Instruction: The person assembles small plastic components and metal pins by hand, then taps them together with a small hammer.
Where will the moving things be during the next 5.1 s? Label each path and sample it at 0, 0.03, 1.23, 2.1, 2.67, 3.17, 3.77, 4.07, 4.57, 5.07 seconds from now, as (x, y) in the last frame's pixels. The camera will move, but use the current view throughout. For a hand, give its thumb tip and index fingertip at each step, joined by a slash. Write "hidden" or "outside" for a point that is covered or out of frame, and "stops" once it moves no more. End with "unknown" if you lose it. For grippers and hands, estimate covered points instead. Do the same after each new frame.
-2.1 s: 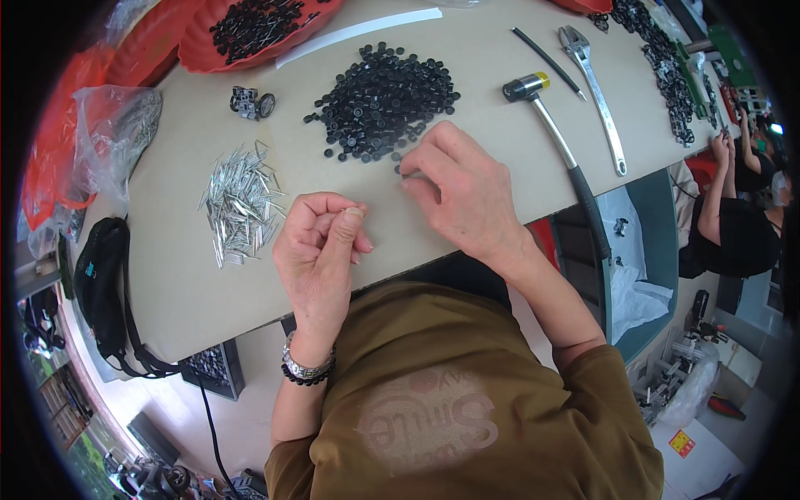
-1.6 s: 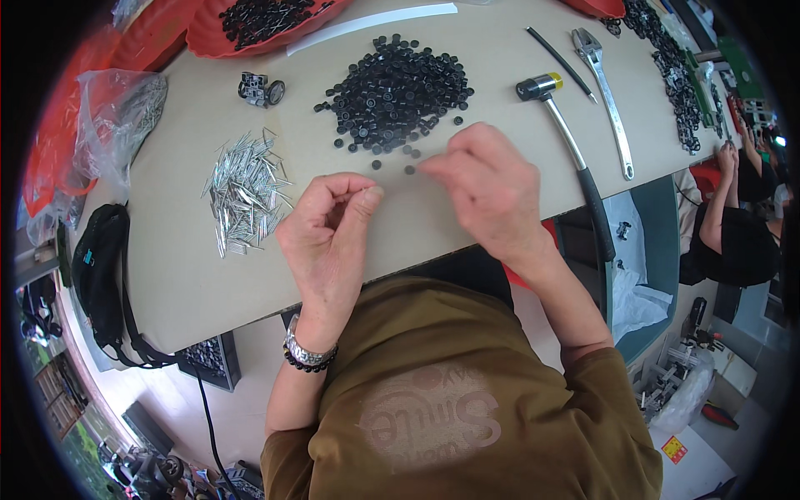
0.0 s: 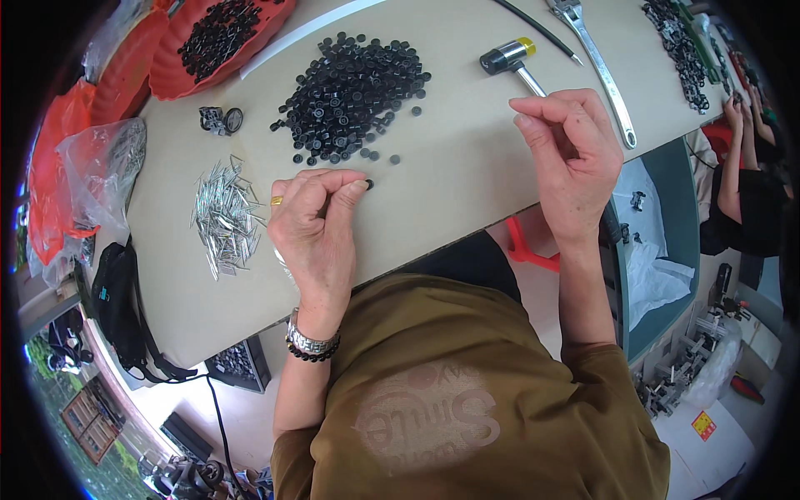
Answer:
black plastic disc: hidden hidden hidden (406, 142) (374, 173) (374, 175) (363, 185) (358, 190) (350, 196) (344, 199)
thin metal pin: (365, 184) (365, 184) hidden hidden hidden hidden hidden (357, 193) (349, 199) (343, 202)
left hand: (355, 182)/(354, 177) (356, 182)/(354, 177) (370, 184)/(366, 182) (373, 176)/(370, 178) (370, 178)/(367, 180) (367, 181)/(367, 181) (371, 183)/(369, 183) (353, 199)/(349, 198) (347, 204)/(340, 203) (343, 208)/(336, 208)
right hand: (523, 113)/(520, 102) (523, 113)/(519, 103) (414, 159)/(412, 150) (416, 141)/(411, 132) (384, 176)/(380, 166) (388, 176)/(377, 165) (391, 176)/(378, 162) (424, 145)/(414, 133) (395, 158)/(395, 144) (532, 97)/(538, 68)

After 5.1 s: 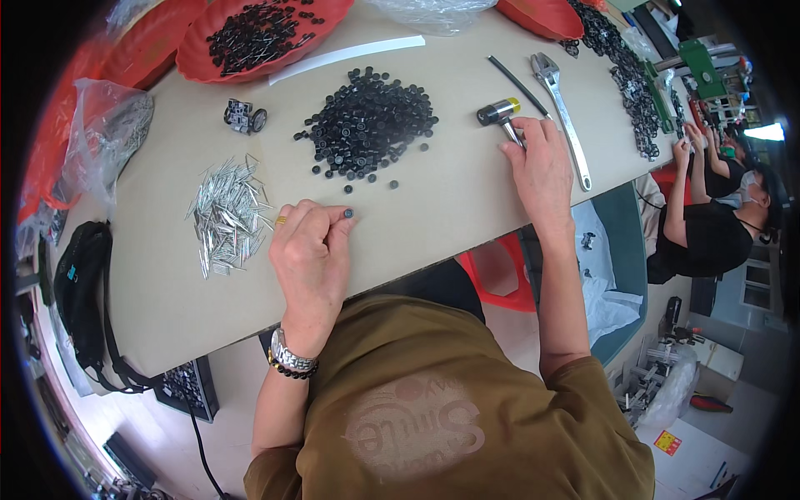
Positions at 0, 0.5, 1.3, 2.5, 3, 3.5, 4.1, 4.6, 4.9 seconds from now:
small hammer with yellow and black head: (538, 175) (465, 228) (452, 225) (544, 171) stops
left hand: (344, 222)/(341, 220) (347, 215)/(345, 217) (350, 216)/(345, 215) (237, 47)/(223, 45) (241, 158)/(235, 158) (248, 152)/(243, 153) (253, 157)/(247, 155) (234, 143)/(236, 142) (319, 174)/(325, 170)
right hand: (511, 146)/(520, 122) (432, 218)/(406, 182) (415, 225)/(382, 181) (519, 142)/(522, 121) (523, 142)/(525, 120) (518, 139)/(524, 118) (407, 195)/(402, 183) (407, 202)/(396, 181) (433, 190)/(425, 173)

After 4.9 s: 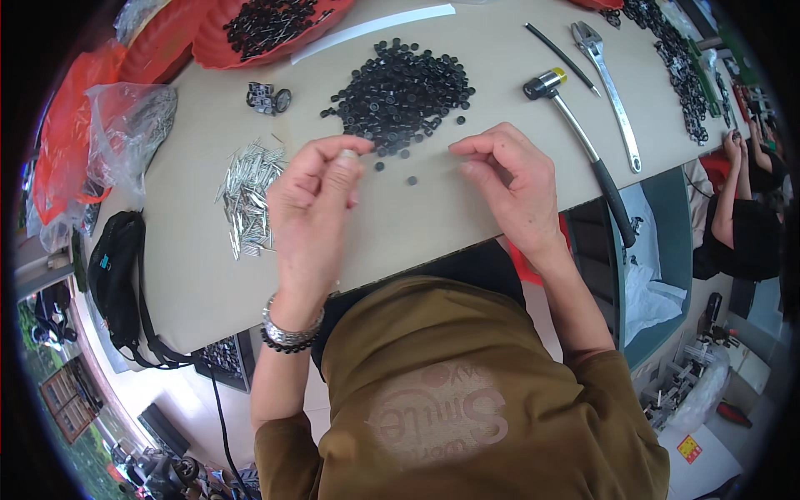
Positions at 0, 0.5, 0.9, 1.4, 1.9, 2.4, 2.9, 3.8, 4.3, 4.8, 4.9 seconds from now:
black plastic disc: (460, 120) (460, 120) (460, 120) (460, 120) (460, 120) (460, 120) (447, 136) (419, 170) hidden hidden hidden
thin metal pin: (364, 152) (404, 176) (404, 178) hidden hidden hidden hidden (404, 188) hidden hidden hidden
left hand: (346, 152)/(353, 149) (399, 179)/(396, 172) (396, 179)/(396, 174) (394, 179)/(396, 174) (395, 182)/(404, 171) (378, 200)/(386, 188) (385, 198)/(385, 188) stops
right hand: (471, 167)/(461, 148) (520, 153)/(512, 136) (520, 151)/(513, 135) (518, 153)/(511, 138) (471, 126)/(475, 112) (527, 123)/(533, 110) (466, 130)/(475, 125) (432, 163)/(431, 153) (400, 186)/(401, 179) stops

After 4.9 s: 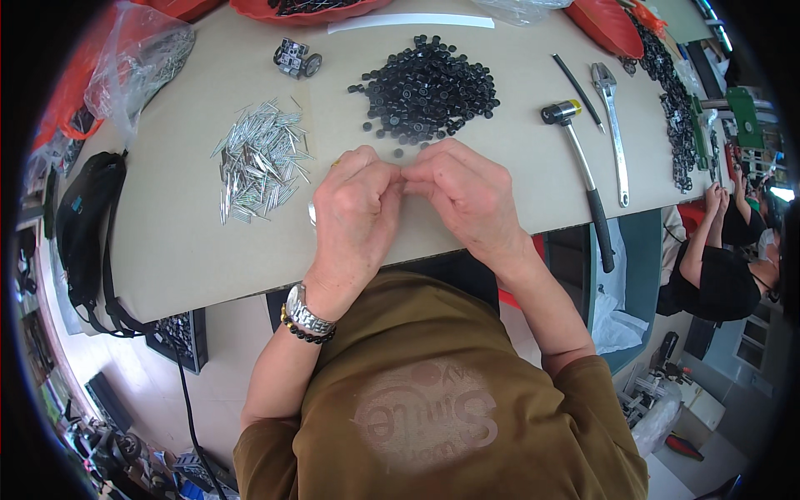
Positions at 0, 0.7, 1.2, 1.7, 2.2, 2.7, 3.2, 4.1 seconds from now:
small hammer with yellow and black head: (588, 179) (583, 179) (511, 216) (512, 218) (588, 183) (573, 173) (570, 180) (567, 180)
black plastic disc: hidden (407, 176) (406, 177) (405, 177) (403, 178) (307, 1) hidden hidden
thin metal pin: hidden (405, 179) (404, 180) (403, 180) (402, 181) (306, 7) hidden hidden
left hand: (392, 184)/(396, 181) (394, 181)/(393, 179) (390, 184)/(394, 178) (391, 186)/(395, 179) (392, 180)/(392, 177) (326, 12)/(308, 5) (322, 207)/(300, 239) (349, 223)/(304, 257)
right hand: (409, 181)/(414, 173) (571, 154)/(572, 125) (484, 207)/(454, 160) (481, 206)/(449, 158) (567, 149)/(571, 119) (554, 145)/(563, 121) (553, 143)/(560, 121) (551, 139)/(557, 125)

